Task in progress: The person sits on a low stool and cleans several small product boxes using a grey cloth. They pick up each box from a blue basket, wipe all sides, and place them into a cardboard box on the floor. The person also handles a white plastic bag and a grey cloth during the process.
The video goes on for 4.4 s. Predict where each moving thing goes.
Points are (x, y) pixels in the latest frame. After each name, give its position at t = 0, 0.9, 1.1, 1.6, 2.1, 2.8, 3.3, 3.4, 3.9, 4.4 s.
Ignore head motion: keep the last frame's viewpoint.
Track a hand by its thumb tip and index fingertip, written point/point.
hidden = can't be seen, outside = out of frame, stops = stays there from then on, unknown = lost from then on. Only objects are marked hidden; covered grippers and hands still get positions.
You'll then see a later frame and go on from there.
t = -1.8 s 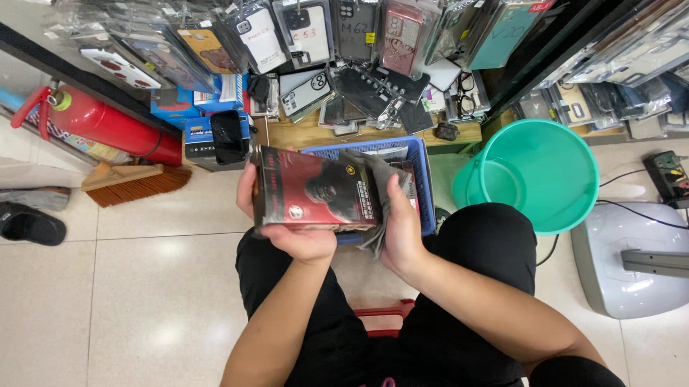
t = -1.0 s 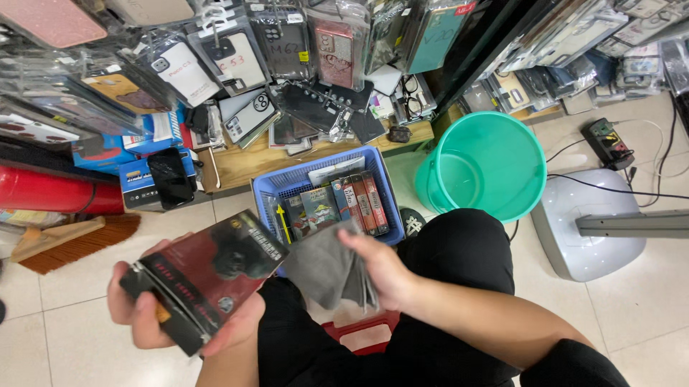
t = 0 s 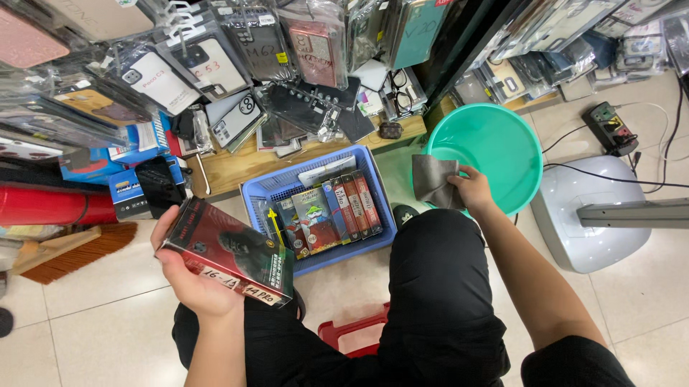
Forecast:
red and black product box: (228, 256) (366, 188) (365, 195) (369, 190) (374, 162) (380, 157) (379, 170) (383, 182) (317, 239) (308, 242)
blue plastic basket: (319, 210) (317, 220) (317, 213) (319, 212) (297, 187) (305, 154) (310, 166) (311, 158) (307, 148) (305, 156)
shiny product box with cartoon panda: (315, 219) (315, 219) (315, 219) (315, 219) (290, 204) (293, 165) (301, 175) (302, 172) (296, 165) (292, 166)
left hand: (164, 254)/(175, 212) (271, 223)/(249, 227) (278, 233)/(254, 233) (276, 237)/(263, 241) (241, 202)/(230, 202) (242, 156)/(236, 152) (235, 172)/(241, 165) (231, 168)/(237, 160) (226, 155)/(227, 142) (226, 158)/(224, 146)
right hand: (449, 179)/(453, 169) (364, 175)/(375, 183) (370, 186)/(377, 191) (371, 182)/(384, 193) (381, 145)/(378, 161) (395, 150)/(388, 156) (392, 166)/(391, 167) (394, 179)/(395, 177) (317, 232)/(321, 239) (316, 220)/(340, 216)

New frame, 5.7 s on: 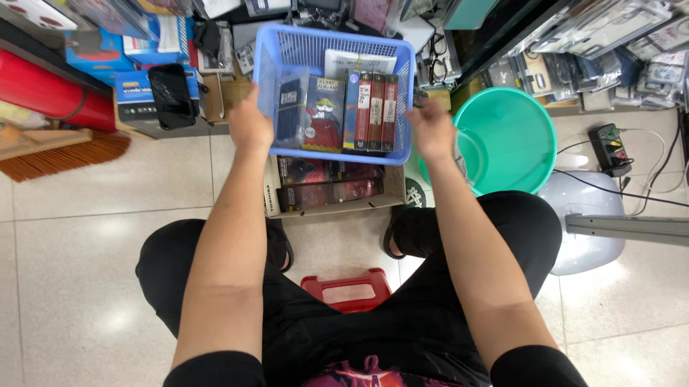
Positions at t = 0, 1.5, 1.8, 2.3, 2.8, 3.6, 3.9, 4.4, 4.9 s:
blue plastic basket: (334, 95) (334, 160) stops
shiny product box with cartoon panda: (325, 113) (327, 174) (327, 174) (324, 167) (329, 169) (363, 92) (323, 156) (274, 155) (293, 172)
left hand: (264, 118)/(256, 89) (298, 190)/(267, 177) (309, 187)/(297, 171) (338, 184)/(307, 168) (327, 180)/(311, 171) (355, 114)/(344, 82) (275, 119)/(311, 58) (218, 126)/(249, 80) (245, 138)/(270, 100)
right hand: (406, 111)/(417, 106) (392, 182)/(401, 177) (378, 172)/(390, 168) (394, 131)/(389, 114) (377, 156)/(369, 136) (369, 125)/(362, 116) (350, 181)/(329, 170) (503, 108)/(495, 108) (452, 154)/(456, 151)

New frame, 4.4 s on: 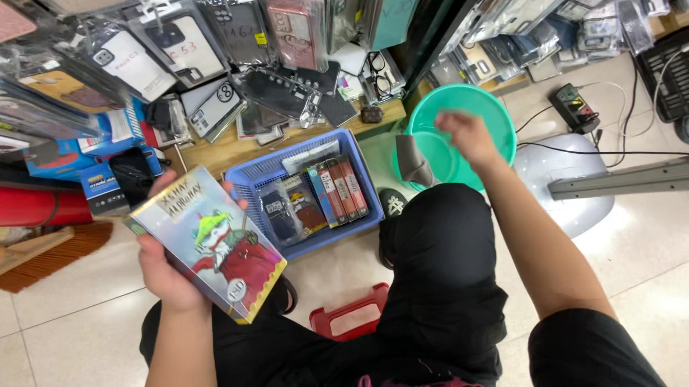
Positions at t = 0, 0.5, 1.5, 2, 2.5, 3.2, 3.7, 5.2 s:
grey cloth: (412, 160) (413, 166) (312, 190) (238, 248) (249, 192) (248, 224) (255, 200) (245, 266)
shiny product box with cartoon panda: (210, 243) (244, 243) (217, 246) (222, 226) (295, 240) (266, 234) (282, 241) (185, 211)
left hand: (144, 239)/(176, 175) (185, 228)/(210, 177) (159, 225)/(180, 176) (160, 212)/(200, 155) (256, 196)/(289, 170) (175, 203)/(213, 150) (197, 194)/(227, 147) (105, 202)/(157, 157)
right hand: (441, 115)/(436, 114) (417, 160)/(420, 155) (311, 165)/(306, 162) (263, 307)/(228, 258) (274, 248)/(253, 179) (274, 287)/(237, 239) (271, 269)/(240, 209) (274, 332)/(233, 296)

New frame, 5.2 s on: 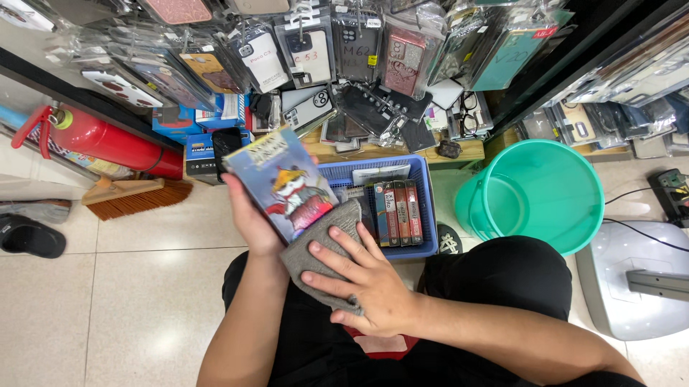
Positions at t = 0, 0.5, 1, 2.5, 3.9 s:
grey cloth: (323, 256) (386, 198) (384, 224) (404, 186) (410, 199)
shiny product box with cartoon panda: (289, 193) (354, 218) hidden (359, 200) (366, 218)
left hand: (234, 169)/(278, 142) (363, 246)/(355, 176) (385, 280)/(388, 229) (371, 230)/(340, 172) (364, 237)/(363, 182)
right hand: (332, 324)/(302, 279) (429, 295)/(380, 213) (416, 314)/(363, 249) (432, 192)/(422, 192) (442, 179)/(429, 188)

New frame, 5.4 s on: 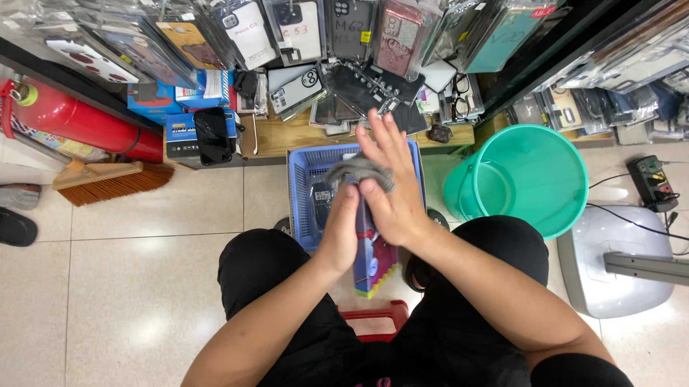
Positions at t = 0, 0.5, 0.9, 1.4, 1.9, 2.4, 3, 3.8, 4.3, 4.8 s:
grey cloth: (361, 174) (324, 233) (396, 203) (405, 184) (373, 238) (415, 163) (368, 217) (396, 177) (364, 216) (360, 227)
shiny product box with cartoon panda: (374, 236) (304, 178) (294, 175) (359, 218) (274, 176) (374, 233) (313, 204) (353, 200) (270, 158) (277, 208)
left hand: (354, 179)/(382, 169) (259, 131)/(295, 122) (229, 145)/(265, 120) (324, 172)/(345, 158) (211, 160)/(233, 135) (334, 197)/(354, 175) (263, 170)/(291, 159) (319, 172)/(332, 158) (203, 146)/(227, 126) (215, 189)/(254, 118)
right hand: (364, 183)/(357, 128) (326, 285)/(302, 249) (441, 173)/(410, 168) (399, 215)/(396, 152) (380, 267)/(356, 218) (431, 200)/(415, 140) (374, 250)/(356, 200) (411, 175)/(376, 134) (374, 205)/(348, 184) (367, 218)/(346, 204)

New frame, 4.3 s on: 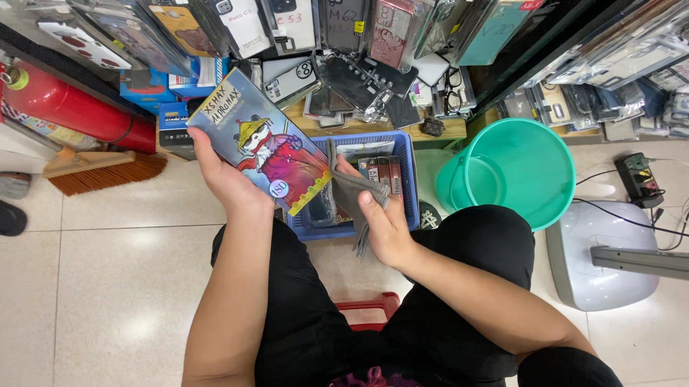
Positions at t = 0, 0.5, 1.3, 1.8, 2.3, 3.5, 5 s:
grey cloth: (353, 199) (349, 210) (355, 213) (338, 191) (381, 174) (333, 248) (333, 249)
shiny product box with cartoon panda: (262, 142) (266, 189) (239, 165) (333, 213) (359, 231) (312, 189) (286, 170)
left hand: (195, 127)/(219, 110) (205, 167)/(245, 99) (158, 142)/(185, 103) (301, 159)/(335, 136) (348, 177)/(362, 155) (284, 142)/(289, 148) (240, 120)/(262, 118)
right hand: (362, 188)/(338, 169) (356, 201)/(336, 189) (363, 179)/(347, 190) (325, 251)/(312, 194) (395, 144)/(378, 137) (358, 320)/(315, 271) (362, 300)/(328, 253)

